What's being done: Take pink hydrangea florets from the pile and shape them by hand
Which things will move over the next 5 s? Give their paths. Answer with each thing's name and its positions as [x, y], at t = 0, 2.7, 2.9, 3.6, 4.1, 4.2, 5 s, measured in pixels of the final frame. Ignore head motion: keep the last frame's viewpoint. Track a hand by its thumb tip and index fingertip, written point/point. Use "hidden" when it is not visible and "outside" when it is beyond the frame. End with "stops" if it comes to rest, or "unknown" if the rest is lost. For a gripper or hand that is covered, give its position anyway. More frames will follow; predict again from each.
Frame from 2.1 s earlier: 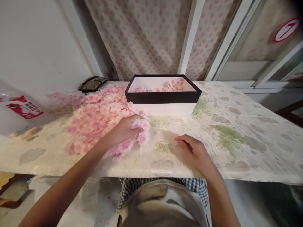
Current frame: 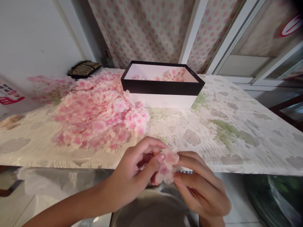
pale pink fabric floret: [166, 166] [174, 180] [170, 172] [169, 166] [168, 171] [169, 172] [183, 203]
left hand: [165, 157]/[166, 152] [164, 174]/[176, 165] [162, 165]/[169, 156] [160, 166]/[173, 158] [166, 168]/[170, 171] [167, 170]/[172, 173] [168, 185]/[170, 183]
right hand: [172, 175]/[170, 183] [170, 187]/[167, 193] [175, 180]/[173, 183] [170, 171]/[170, 173] [171, 173]/[172, 178] [172, 173]/[174, 178] [182, 191]/[181, 202]

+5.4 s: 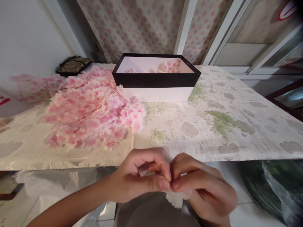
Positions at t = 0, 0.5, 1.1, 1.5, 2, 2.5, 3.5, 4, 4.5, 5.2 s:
pale pink fabric floret: [177, 195] [177, 194] [179, 196] [179, 196] [179, 198] [179, 196] [180, 196] [177, 192] [172, 195] [165, 183]
left hand: [173, 189]/[168, 188] [174, 186]/[167, 188] [174, 193]/[167, 193] [175, 194]/[170, 194] [177, 196]/[167, 196] [171, 194]/[169, 195] [176, 196]/[173, 192] [168, 183]/[171, 185] [172, 187]/[175, 188] [157, 163]/[153, 164]
right hand: [177, 185]/[173, 191] [177, 184]/[174, 191] [175, 187]/[175, 192] [173, 185]/[174, 192] [174, 187]/[176, 198] [179, 191]/[177, 197] [177, 187]/[177, 195] unknown

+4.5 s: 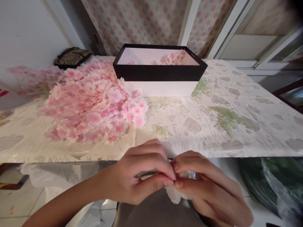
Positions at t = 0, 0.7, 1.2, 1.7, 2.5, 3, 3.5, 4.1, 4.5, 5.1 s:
pale pink fabric floret: [176, 190] [169, 178] [173, 177] [176, 182] [179, 187] [181, 191] [180, 191] [168, 179] [191, 137] [192, 128]
left hand: [176, 183]/[180, 184] [161, 158]/[157, 159] [173, 169]/[164, 171] [172, 178]/[166, 176] [172, 183]/[173, 176] [176, 188]/[171, 188] [175, 185]/[167, 183] [165, 166]/[165, 173] [149, 122]/[147, 133] [151, 102]/[148, 103]
right hand: [182, 185]/[173, 190] [175, 175]/[169, 181] [177, 171]/[170, 174] [179, 176]/[172, 177] [180, 176]/[174, 183] [176, 180]/[175, 188] [177, 179]/[175, 186] [172, 173]/[165, 180] [193, 140]/[193, 138] [194, 129]/[191, 127]

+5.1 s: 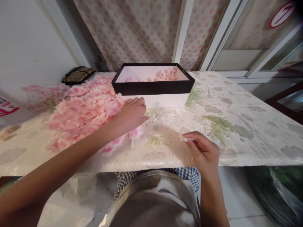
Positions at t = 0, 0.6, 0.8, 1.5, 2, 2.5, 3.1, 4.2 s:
pale pink fabric floret: [185, 138] [183, 137] [189, 145] [179, 164] [178, 177] [172, 170] [172, 174] [169, 190]
tiny green plastic flower stem: hidden [149, 104] [155, 117] hidden hidden [157, 158] [161, 160] hidden
left hand: [147, 114]/[144, 115] [149, 104]/[146, 108] [155, 116]/[147, 124] [157, 162]/[164, 160] [157, 157]/[155, 161] [160, 155]/[158, 159] [161, 160]/[160, 166] [159, 183]/[165, 196]
right hand: [186, 139]/[183, 138] [185, 139]/[182, 137] [186, 144]/[185, 142] [178, 163]/[180, 162] [178, 170]/[179, 172] [172, 170]/[169, 170] [170, 173]/[170, 173] [164, 187]/[169, 190]

